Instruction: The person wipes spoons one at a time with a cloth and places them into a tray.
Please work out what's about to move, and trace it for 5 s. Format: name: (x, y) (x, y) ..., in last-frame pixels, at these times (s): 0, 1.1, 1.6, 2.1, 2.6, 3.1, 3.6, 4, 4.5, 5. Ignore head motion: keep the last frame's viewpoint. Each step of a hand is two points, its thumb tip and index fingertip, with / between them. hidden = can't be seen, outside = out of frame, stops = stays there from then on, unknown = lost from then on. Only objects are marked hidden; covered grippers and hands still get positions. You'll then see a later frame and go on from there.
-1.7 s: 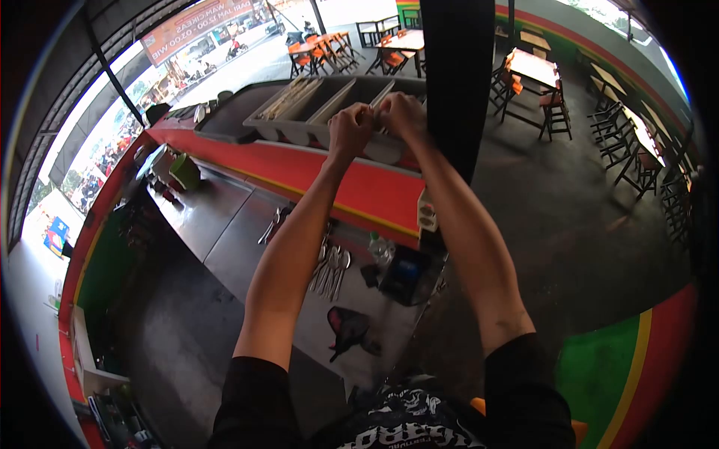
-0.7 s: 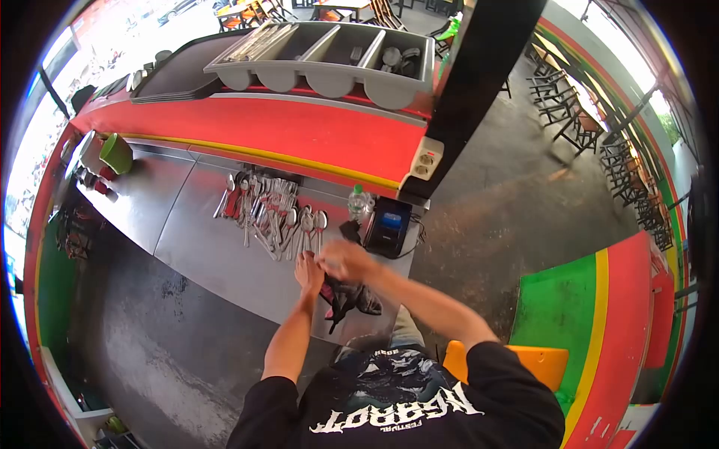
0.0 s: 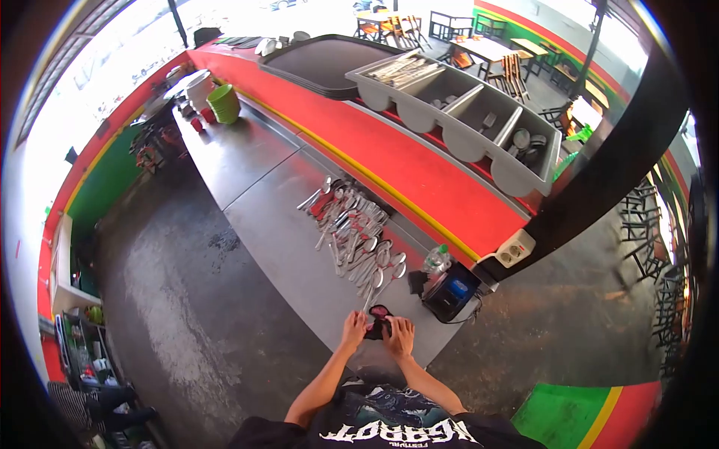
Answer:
dark cloth with pink patch: (379, 322) (396, 346) (429, 352) (384, 365) (410, 345) (394, 363) (373, 363) (402, 344) (369, 376) (396, 353)
metal spoon: (372, 292) (377, 375) (374, 361) (382, 370) (365, 392) (363, 366) (364, 372) (354, 392) (370, 370) (362, 391)
left hand: (362, 312)/(366, 319) (378, 368)/(376, 370) (365, 362)/(366, 365) (375, 369)/(371, 367) (366, 381)/(366, 381) (363, 366)/(364, 366) (363, 369)/(364, 370) (364, 377)/(364, 378) (365, 365)/(368, 366) (369, 376)/(367, 379)
right hand: (385, 327)/(388, 317) (403, 342)/(410, 336) (441, 335)/(438, 339) (379, 362)/(388, 353) (420, 340)/(428, 337) (399, 360)/(403, 357) (369, 358)/(379, 351) (408, 337)/(418, 334) (365, 377)/(373, 370) (400, 348)/(409, 344)

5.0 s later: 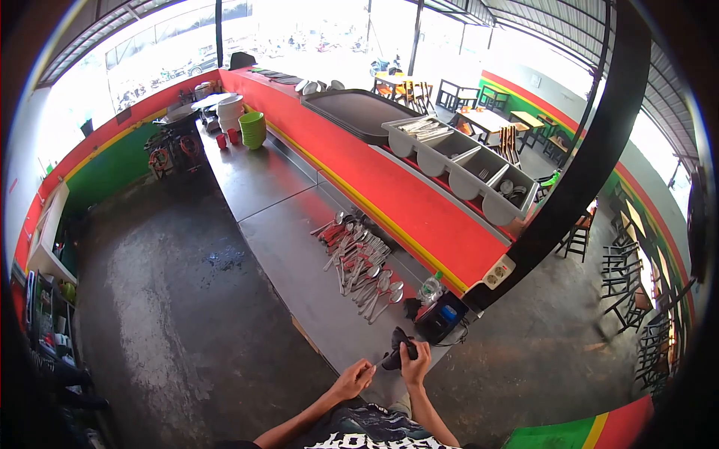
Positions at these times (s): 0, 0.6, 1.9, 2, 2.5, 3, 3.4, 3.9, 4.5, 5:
dark cloth with pink patch: (400, 349) (391, 371) (436, 348) (430, 350) (385, 356) (407, 351) (390, 359) stops
metal spoon: (381, 361) (388, 346) (393, 348) (385, 341) (394, 348) (385, 368) (400, 346) (423, 311) (518, 196) (528, 195)
left hand: (374, 370)/(371, 375) (371, 364)/(372, 377) (369, 372)/(369, 385) (369, 366)/(370, 378) (373, 375)/(371, 382) (371, 382)/(366, 393) (375, 370)/(373, 383) (394, 349)/(397, 359) (500, 200)/(495, 224) (505, 190)/(500, 218)
right hand: (403, 345)/(412, 343) (403, 355)/(396, 354) (447, 335)/(443, 338) (442, 337)/(443, 338) (381, 358)/(389, 353) (413, 340)/(422, 340) (404, 349)/(403, 346) (406, 334)/(400, 333) (507, 205)/(497, 203) (516, 208)/(506, 204)

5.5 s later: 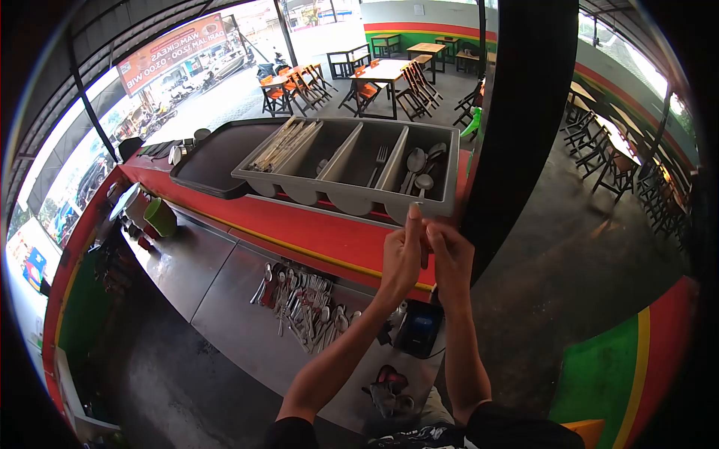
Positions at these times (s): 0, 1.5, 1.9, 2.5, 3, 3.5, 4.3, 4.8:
dark cloth with pink patch: (390, 394) (379, 378) (382, 382) (371, 398) (400, 367) (409, 414) (450, 360) (435, 418)
metal spoon: hidden (346, 344) (353, 389) (360, 428) (379, 416) (405, 406) (449, 411) (427, 399)
left hand: (413, 209)/(428, 249) (353, 370)/(349, 374) (359, 409)/(364, 410) (358, 435)/(363, 436) (375, 442)/(384, 441) (409, 430)/(409, 427) (445, 440)/(452, 437) (439, 429)/(435, 425)
right hand: (433, 228)/(424, 227) (368, 398)/(370, 380) (369, 397)/(376, 382) (362, 415)/(362, 404) (393, 382)/(401, 368) (418, 433)/(412, 421) (454, 370)/(456, 359) (452, 439)/(445, 433)

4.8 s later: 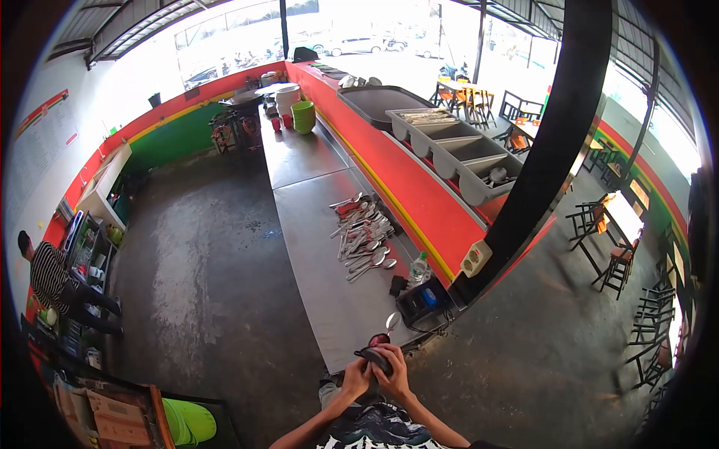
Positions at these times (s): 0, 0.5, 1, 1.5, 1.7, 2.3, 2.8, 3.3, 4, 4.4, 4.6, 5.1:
dark cloth with pink patch: (377, 355) (398, 339) (399, 359) (388, 355) (389, 355) (374, 353) (407, 331) (373, 342) (379, 303) (382, 317) (368, 324) (358, 310)
metal spoon: (388, 330) (381, 361) (390, 337) (382, 358) (397, 330) (385, 333) (381, 357) (384, 317) (342, 311) (335, 284) (328, 280) (320, 298)
left hand: (373, 360)/(372, 360) (371, 372)/(375, 376) (370, 362)/(376, 371) (382, 366)/(379, 369) (377, 367)/(373, 371) (368, 361)/(371, 369) (367, 370)/(371, 381) (360, 351)/(366, 359) (332, 321)/(333, 332) (312, 304)/(315, 316) (307, 299)/(309, 311) (308, 306)/(306, 317)
right hand: (376, 363)/(378, 350) (397, 341)/(401, 329) (411, 342)/(402, 339) (389, 348)/(388, 346) (384, 349)/(387, 347) (375, 360)/(373, 348) (411, 328)/(415, 320) (368, 351)/(368, 337) (361, 287)/(366, 278) (368, 290)/(377, 287) (354, 297)/(361, 294) (328, 288)/(335, 283)

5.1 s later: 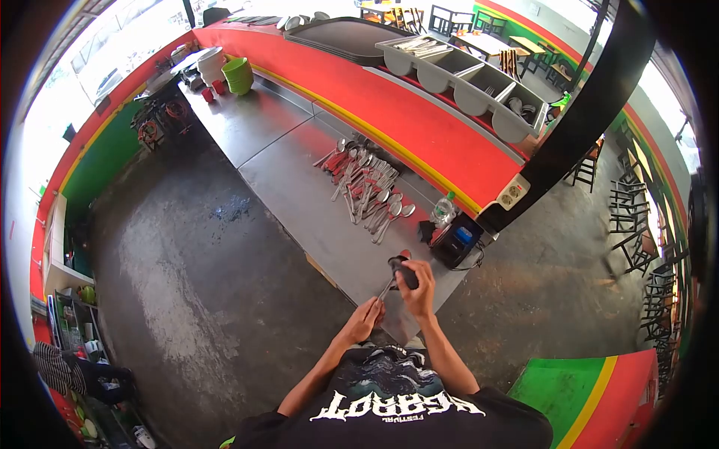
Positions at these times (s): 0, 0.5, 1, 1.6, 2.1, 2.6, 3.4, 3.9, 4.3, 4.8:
dark cloth with pink patch: (403, 273) (401, 262) (401, 262) (401, 262) (401, 262) (401, 262) (401, 258) (403, 271) (397, 273) (411, 264)
metal spoon: (389, 286) (398, 264) (422, 257) (506, 142) (526, 105) (528, 108) hidden hidden hidden hidden
metal spoon: hidden hidden hidden hidden hidden hidden (388, 218) (386, 222) (382, 243) (397, 281)
left hand: (380, 301)/(382, 313) (375, 300)/(377, 313) (405, 292)/(414, 303) (490, 170)/(483, 186) (518, 96)/(512, 116) (525, 103)/(502, 119) (383, 237)/(378, 231) (375, 241)/(369, 242) (375, 263)/(375, 269) (393, 288)/(391, 298)
right hand: (400, 274)/(406, 265) (414, 260)/(421, 246) (417, 273)/(410, 275) (496, 167)/(488, 160) (530, 124)/(539, 114) (512, 123)/(521, 109) (397, 273)/(397, 248) (399, 279)/(406, 264) (398, 271)/(407, 263) (414, 264)/(424, 253)

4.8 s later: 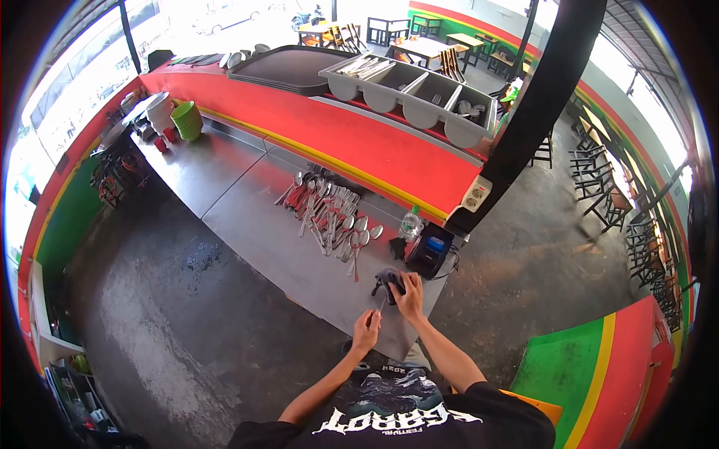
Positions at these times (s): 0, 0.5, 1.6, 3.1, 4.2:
dark cloth with pink patch: (390, 284) (423, 281) (438, 295) (432, 327) (461, 310)
metal spoon: (381, 304) (382, 288) (432, 337) (433, 308) (426, 308)
left hand: (378, 312)/(379, 322) (379, 317)/(386, 323) (426, 354)/(421, 355) (422, 358)/(423, 357) (426, 346)/(426, 358)
right hand: (393, 285)/(401, 272) (432, 282)/(436, 276) (449, 297)/(455, 290) (438, 336)/(443, 321) (477, 315)/(480, 305)

